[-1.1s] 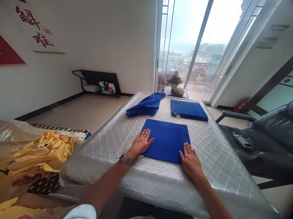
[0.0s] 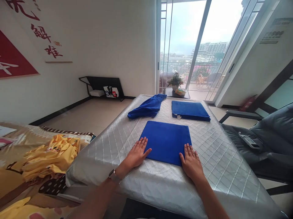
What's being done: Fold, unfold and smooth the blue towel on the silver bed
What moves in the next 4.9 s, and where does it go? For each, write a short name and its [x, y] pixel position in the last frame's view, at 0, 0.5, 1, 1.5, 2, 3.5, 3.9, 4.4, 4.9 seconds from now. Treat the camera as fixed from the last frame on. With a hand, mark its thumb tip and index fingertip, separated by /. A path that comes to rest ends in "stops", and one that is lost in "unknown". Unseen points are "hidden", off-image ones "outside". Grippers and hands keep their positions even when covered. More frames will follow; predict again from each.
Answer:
left hand: [152, 150]/[149, 139] [152, 151]/[147, 139] [185, 169]/[183, 152] [153, 152]/[148, 141] [152, 155]/[144, 141] [180, 146]/[176, 136] [153, 136]/[148, 129] stops
right hand: [181, 154]/[185, 145] [183, 160]/[187, 151] [184, 162]/[186, 152] [184, 161]/[187, 151] [184, 161]/[187, 152] [182, 142]/[185, 136] [182, 142]/[185, 136] [182, 135]/[185, 130] [181, 130]/[184, 126]

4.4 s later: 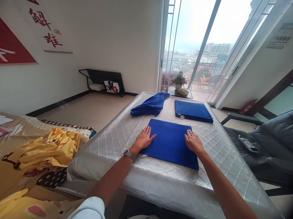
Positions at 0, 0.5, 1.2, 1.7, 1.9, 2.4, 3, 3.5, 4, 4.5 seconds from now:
left hand: [156, 135]/[151, 128] [155, 136]/[151, 128] [188, 133]/[185, 128] [168, 125]/[163, 121] [161, 124]/[156, 119] [161, 124]/[156, 119] [167, 124]/[161, 118] [184, 130]/[179, 125] [158, 123]/[153, 119] [159, 123]/[154, 119]

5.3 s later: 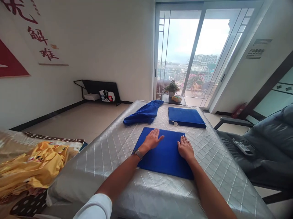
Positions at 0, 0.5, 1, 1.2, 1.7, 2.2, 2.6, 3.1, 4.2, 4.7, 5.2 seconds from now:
left hand: [163, 137]/[159, 130] [175, 143]/[172, 136] [151, 138]/[146, 132] [152, 138]/[146, 132] [152, 138]/[147, 131] [185, 153]/[182, 144] [158, 148]/[154, 139] [152, 148]/[148, 139] [178, 168]/[176, 153] [148, 162]/[145, 148] [153, 162]/[148, 149]
right hand: [178, 142]/[182, 137] [179, 142]/[181, 137] [179, 142]/[182, 137] [179, 143]/[182, 137] [178, 150]/[181, 143] [179, 152]/[180, 143] [178, 150]/[181, 143] [178, 150]/[181, 143] [180, 159]/[181, 150] [180, 158]/[182, 150] [180, 169]/[182, 159]

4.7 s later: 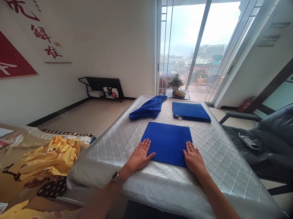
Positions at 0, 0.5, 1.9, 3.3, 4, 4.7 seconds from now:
left hand: [154, 153]/[150, 141] [159, 154]/[154, 142] [151, 155]/[147, 143] [183, 148]/[179, 138] [156, 141]/[152, 133] [153, 138]/[149, 132]
right hand: [184, 151]/[187, 143] [184, 161]/[187, 151] [186, 161]/[187, 151] [184, 145]/[186, 139] [184, 144]/[186, 138] [182, 136]/[185, 131]

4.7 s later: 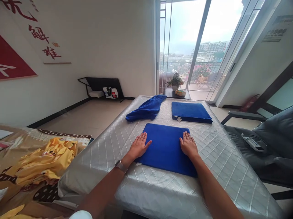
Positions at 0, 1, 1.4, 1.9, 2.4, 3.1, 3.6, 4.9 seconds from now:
left hand: [151, 142]/[147, 134] [160, 133]/[156, 127] [155, 132]/[150, 126] [155, 132]/[150, 126] [175, 138]/[171, 130] [161, 128]/[156, 124] [155, 127]/[150, 123] [182, 133]/[179, 128]

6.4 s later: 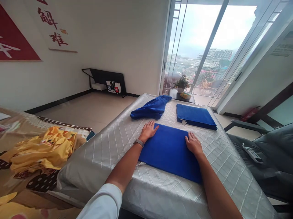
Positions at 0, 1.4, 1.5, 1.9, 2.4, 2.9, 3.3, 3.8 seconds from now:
left hand: [158, 126]/[154, 122] [184, 136]/[180, 130] [177, 133]/[173, 128] [160, 127]/[155, 123] [160, 127]/[156, 123] [160, 127]/[156, 122] [161, 127]/[156, 122] [194, 145]/[190, 137]

